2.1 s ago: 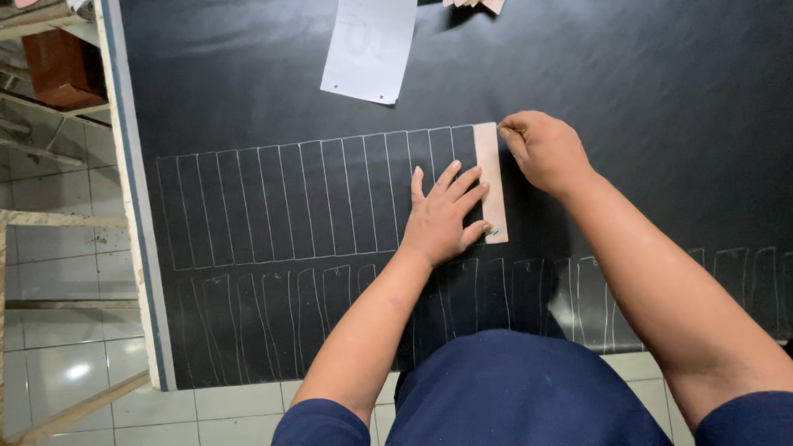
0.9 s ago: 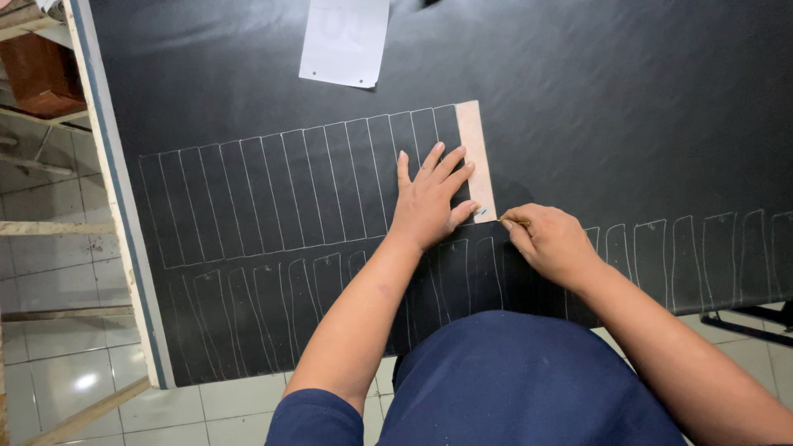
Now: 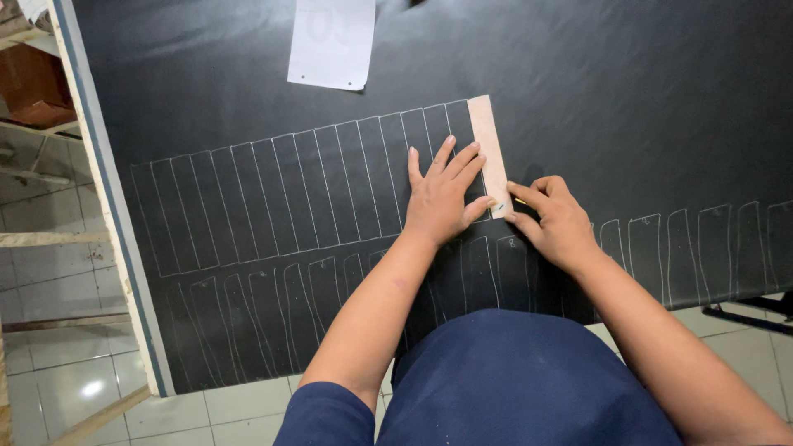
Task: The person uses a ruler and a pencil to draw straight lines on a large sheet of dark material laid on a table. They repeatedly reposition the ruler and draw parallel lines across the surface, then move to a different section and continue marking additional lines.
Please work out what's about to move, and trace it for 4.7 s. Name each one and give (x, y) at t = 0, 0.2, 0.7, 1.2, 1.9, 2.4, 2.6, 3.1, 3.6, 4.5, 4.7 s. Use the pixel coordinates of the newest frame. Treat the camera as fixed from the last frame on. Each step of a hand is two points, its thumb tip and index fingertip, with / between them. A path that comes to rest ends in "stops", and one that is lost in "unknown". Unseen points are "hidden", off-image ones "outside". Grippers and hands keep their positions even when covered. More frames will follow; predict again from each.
tan rectangular ruler strip: (492, 156) (490, 157) (491, 156) (491, 157) (490, 157) (490, 155) (490, 155) (489, 157) (496, 157) (513, 152) (512, 152)
thin yellow pencil: (520, 199) (519, 201) (518, 201) (520, 201) (484, 91) (498, 90) (503, 140) (530, 214) (552, 198) (541, 199) (539, 200)
left hand: (491, 203)/(481, 158) (491, 202)/(481, 157) (490, 205)/(484, 159) (493, 208)/(484, 160) (492, 207)/(483, 158) (493, 205)/(483, 158) (494, 207)/(484, 159) (493, 206)/(483, 159) (492, 202)/(489, 157) (509, 199)/(507, 155) (512, 205)/(507, 156)
right hand: (509, 218)/(511, 186) (507, 218)/(511, 186) (503, 219)/(510, 188) (508, 215)/(512, 189) (491, 80)/(485, 86) (499, 86)/(500, 85) (506, 137)/(509, 134) (529, 219)/(526, 212) (544, 198)/(539, 200) (526, 213)/(532, 185) (526, 213)/(531, 186)

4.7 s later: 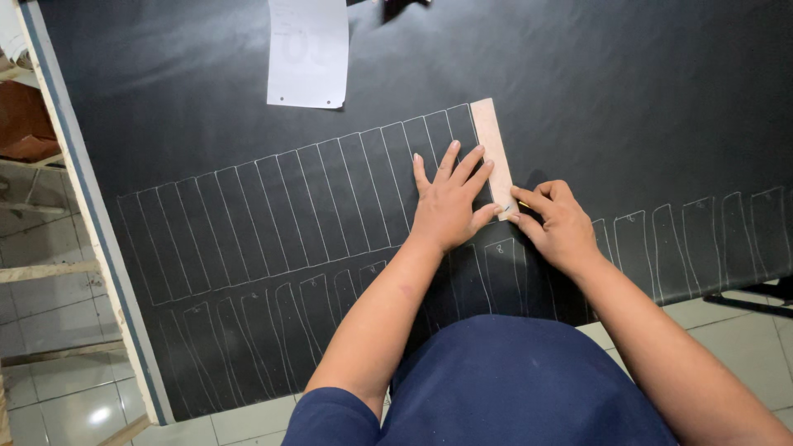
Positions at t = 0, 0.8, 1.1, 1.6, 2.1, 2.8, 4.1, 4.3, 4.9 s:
tan rectangular ruler strip: (494, 159) (494, 159) (494, 159) (493, 157) (493, 158) (494, 159) (528, 151) (520, 152) (518, 153)
thin yellow pencil: (524, 204) (519, 126) (484, 96) (502, 91) (531, 209) (508, 160) (559, 171) (550, 172) (547, 181)
left hand: (498, 211)/(489, 163) (498, 210)/(488, 164) (497, 210)/(488, 163) (496, 209)/(488, 163) (498, 210)/(487, 165) (482, 196)/(471, 156) (516, 185)/(500, 139) (517, 187)/(508, 144) (516, 187)/(506, 145)
right hand: (513, 218)/(515, 191) (527, 124)/(520, 127) (491, 86)/(486, 91) (501, 84)/(500, 86) (533, 212)/(532, 207) (514, 186)/(499, 171) (542, 182)/(550, 184) (535, 180)/(540, 174) (539, 210)/(532, 165)

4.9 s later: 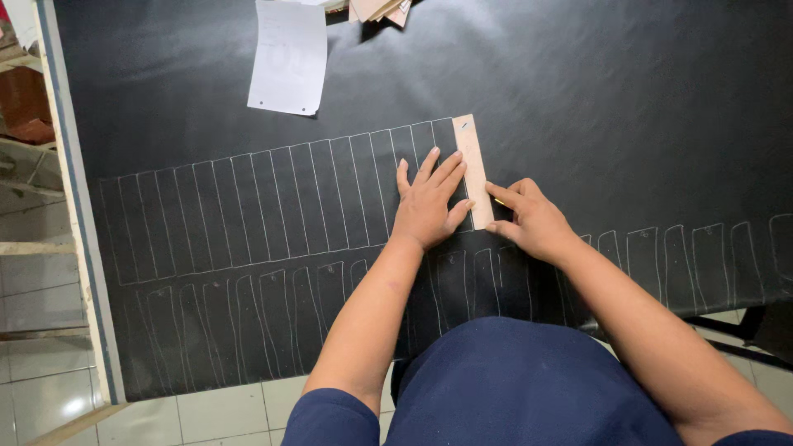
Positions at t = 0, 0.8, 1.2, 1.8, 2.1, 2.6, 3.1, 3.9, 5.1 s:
tan rectangular ruler strip: (473, 172) (473, 173) (473, 171) (473, 170) (473, 170) (473, 170) (474, 171) (480, 170) (494, 168)
thin yellow pencil: (499, 201) (500, 204) (496, 180) (467, 108) (479, 106) (482, 126) (505, 224) (528, 206) (518, 208)
left hand: (470, 204)/(463, 164) (471, 208)/(464, 166) (477, 217)/(471, 173) (478, 214)/(469, 173) (479, 214)/(470, 174) (479, 213)/(470, 173) (478, 215)/(469, 173) (481, 212)/(475, 167) (496, 211)/(487, 162)
right hand: (490, 228)/(487, 184) (489, 231)/(486, 187) (496, 184)/(492, 175) (468, 97)/(464, 102) (478, 100)/(480, 99) (484, 121)/(485, 118) (507, 225)/(505, 219) (528, 215)/(523, 200) (509, 225)/(512, 198)

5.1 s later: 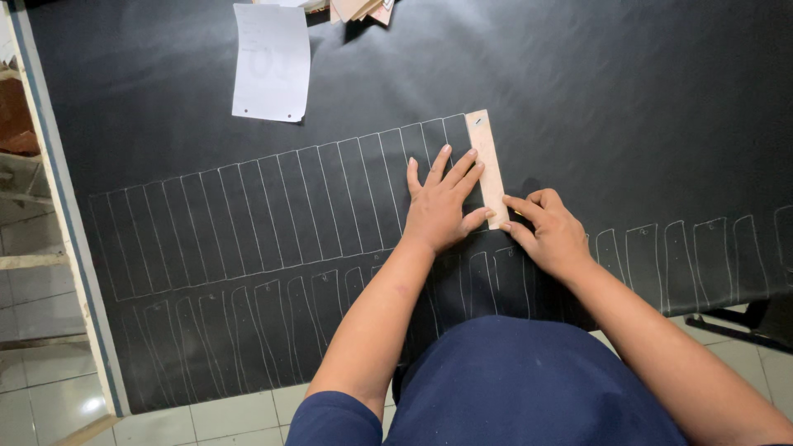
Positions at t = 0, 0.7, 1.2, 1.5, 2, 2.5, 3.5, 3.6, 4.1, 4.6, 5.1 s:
tan rectangular ruler strip: (487, 170) (488, 169) (486, 169) (487, 169) (487, 168) (488, 169) (511, 165) stops
thin yellow pencil: (513, 209) (501, 131) (486, 104) (494, 104) (524, 221) (509, 229) (538, 208) (539, 209) (538, 211) (528, 119) (508, 100)
left hand: (490, 214)/(480, 164) (491, 216)/(487, 172) (491, 215)/(486, 173) (490, 214)/(486, 172) (490, 214)/(486, 172) (490, 213)/(486, 172) (512, 207)/(504, 163) stops
right hand: (504, 227)/(507, 199) (511, 117)/(509, 115) (490, 98)/(489, 100) (496, 102)/(497, 100) (524, 223)/(522, 218) (511, 234)/(507, 228) (525, 223)/(529, 196) (525, 225)/(529, 197) (526, 226)/(530, 199) (542, 104)/(536, 109) (510, 90)/(508, 96)

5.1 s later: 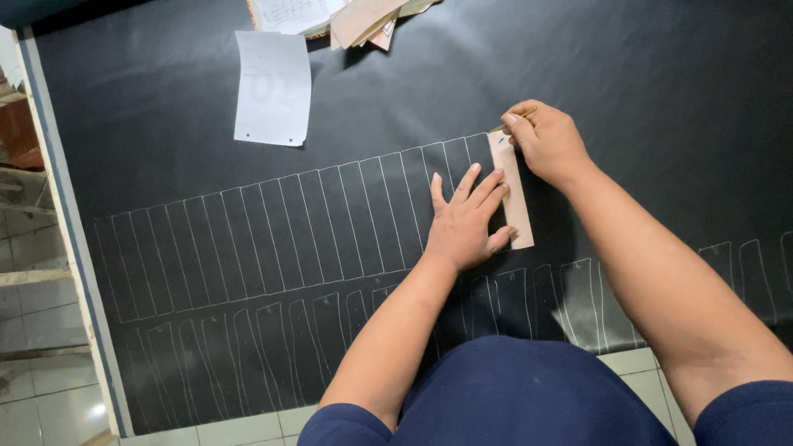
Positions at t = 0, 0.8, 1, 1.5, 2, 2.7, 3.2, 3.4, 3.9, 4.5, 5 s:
tan rectangular ruler strip: (511, 188) (512, 187) (512, 188) (511, 189) (511, 185) (517, 184) (518, 184) (532, 186) (541, 185) stops
thin yellow pencil: (508, 124) (548, 242) (548, 246) (590, 231) (642, 225) (638, 243) (635, 243) (634, 239) (568, 222) (566, 225) (569, 200)
left hand: (512, 233)/(504, 187) (513, 232)/(504, 186) (515, 231)/(505, 186) (514, 228)/(505, 182) (514, 222)/(501, 175) (519, 222)/(508, 176) (519, 222)/(511, 176) (528, 227)/(523, 178) (538, 226)/(530, 178) (536, 224)/(527, 176) (537, 226)/(535, 180)
right hand: (510, 115)/(508, 120) (550, 244)/(548, 236) (552, 252)/(550, 245) (596, 224)/(592, 220) (631, 230)/(644, 217) (639, 245)/(643, 221) (635, 245)/(641, 221) (635, 240)/(638, 219) (563, 241)/(559, 206) (561, 241)/(557, 204) (568, 208)/(561, 196)

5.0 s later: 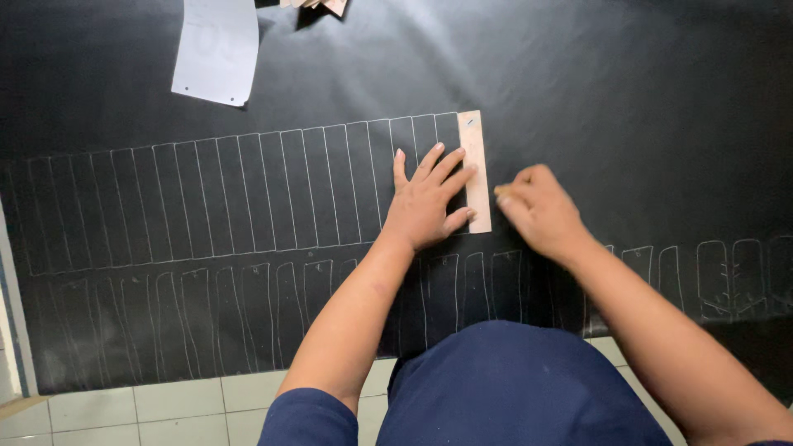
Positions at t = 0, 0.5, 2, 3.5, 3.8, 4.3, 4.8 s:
tan rectangular ruler strip: (475, 172) (475, 171) (475, 171) (500, 169) stops
thin yellow pencil: (502, 191) (484, 104) (505, 233) (524, 215) (530, 187) (504, 100) (517, 102)
left hand: (470, 214)/(472, 168) (471, 214)/(473, 170) (472, 215)/(475, 170) (495, 222)/(498, 166) stops
right hand: (499, 199)/(495, 187) (488, 95)/(483, 100) (508, 238)/(505, 231) (514, 230)/(517, 201) (529, 193)/(525, 186) (514, 87)/(507, 92) (520, 98)/(521, 96)

